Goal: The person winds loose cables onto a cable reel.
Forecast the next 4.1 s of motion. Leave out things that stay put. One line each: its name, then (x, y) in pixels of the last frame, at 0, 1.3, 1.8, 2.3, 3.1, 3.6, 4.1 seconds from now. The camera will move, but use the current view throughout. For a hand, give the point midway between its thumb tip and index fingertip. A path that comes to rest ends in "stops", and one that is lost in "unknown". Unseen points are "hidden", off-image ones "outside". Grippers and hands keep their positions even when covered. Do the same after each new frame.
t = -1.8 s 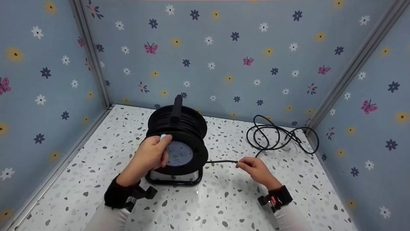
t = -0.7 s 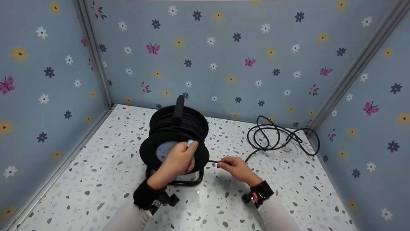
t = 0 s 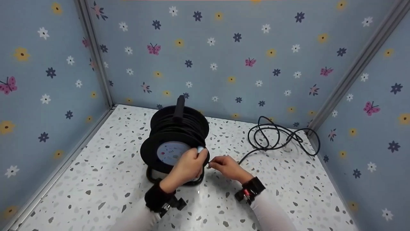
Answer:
black cable with white plug: (273, 141) (288, 153) (289, 152) (290, 153) (294, 158) (295, 159) (290, 159)
left hand: (201, 154) (203, 163) (203, 166) (195, 173) (175, 178) (167, 177) (159, 176)
right hand: (205, 163) (278, 165) (282, 162) (287, 164) (273, 165) (266, 165) (258, 165)

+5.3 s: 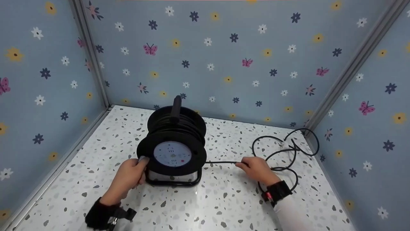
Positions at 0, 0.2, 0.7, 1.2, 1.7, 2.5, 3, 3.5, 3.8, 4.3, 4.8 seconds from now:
black cable with white plug: (279, 153) (278, 152) (272, 152) (268, 153) (265, 156) (264, 158) (264, 159) (264, 160) (264, 163) stops
left hand: (142, 162) (141, 158) (144, 151) (156, 141) (170, 142) (182, 146) (185, 148) (190, 148) (197, 152) (200, 157) (201, 159)
right hand: (235, 164) (230, 165) (220, 165) (211, 163) (203, 163) (200, 165) (212, 166) (218, 166) (222, 163) (217, 164) (226, 162)

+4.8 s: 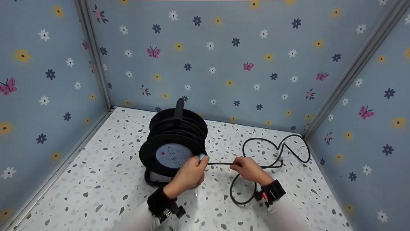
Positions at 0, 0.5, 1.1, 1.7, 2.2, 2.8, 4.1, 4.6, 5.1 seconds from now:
black cable with white plug: (265, 167) (268, 157) (271, 159) (275, 161) (274, 161) (273, 161) (270, 160) stops
left hand: (202, 161) (203, 163) (203, 164) (203, 164) (202, 167) (191, 176) (164, 177) (153, 174) (146, 164)
right hand: (227, 165) (256, 165) (277, 161) (304, 166) (304, 167) (289, 169) (265, 173) (256, 174) (250, 174)

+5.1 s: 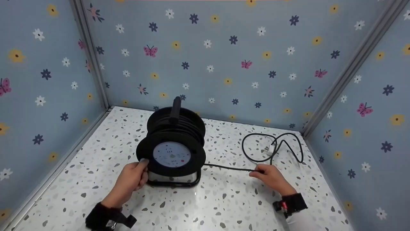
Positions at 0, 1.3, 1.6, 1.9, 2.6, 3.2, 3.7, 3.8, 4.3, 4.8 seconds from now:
black cable with white plug: (268, 159) (263, 156) (261, 159) (260, 160) (258, 163) (257, 167) (256, 165) (255, 165) (265, 161) (277, 162)
left hand: (143, 163) (153, 143) (159, 143) (165, 143) (183, 147) (197, 154) (199, 157) (200, 159) (200, 163) (200, 165)
right hand: (248, 172) (226, 170) (222, 170) (219, 171) (214, 172) (216, 170) (226, 167) (234, 166) (279, 159) (297, 160)

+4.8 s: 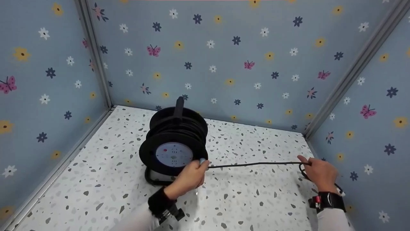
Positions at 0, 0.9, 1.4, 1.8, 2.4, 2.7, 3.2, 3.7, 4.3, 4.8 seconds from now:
black cable with white plug: (279, 163) (278, 161) (276, 162) (276, 164) (279, 166) (283, 166) (281, 166) (274, 167) (271, 168) (270, 170)
left hand: (202, 165) (186, 176) (171, 178) (160, 177) (151, 170) (148, 167) (145, 161) (144, 153) (155, 143) (165, 141)
right hand: (299, 162) (283, 159) (272, 161) (267, 163) (257, 166) (250, 166) (244, 165) (232, 165) (218, 166) (213, 166)

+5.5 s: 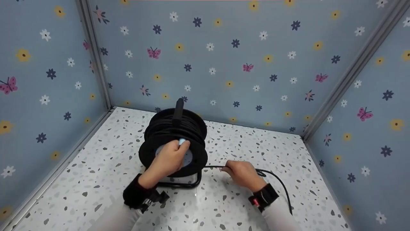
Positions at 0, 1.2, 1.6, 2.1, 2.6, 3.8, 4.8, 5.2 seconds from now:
black cable with white plug: (258, 171) (260, 161) (267, 159) (265, 158) (261, 159) (249, 160) (247, 162) (246, 162)
left hand: (181, 146) (186, 147) (188, 148) (195, 153) (195, 172) (164, 177) (148, 170) (145, 167)
right hand: (221, 167) (260, 161) (274, 161) (271, 160) (268, 161) (251, 162) (247, 162) (245, 163)

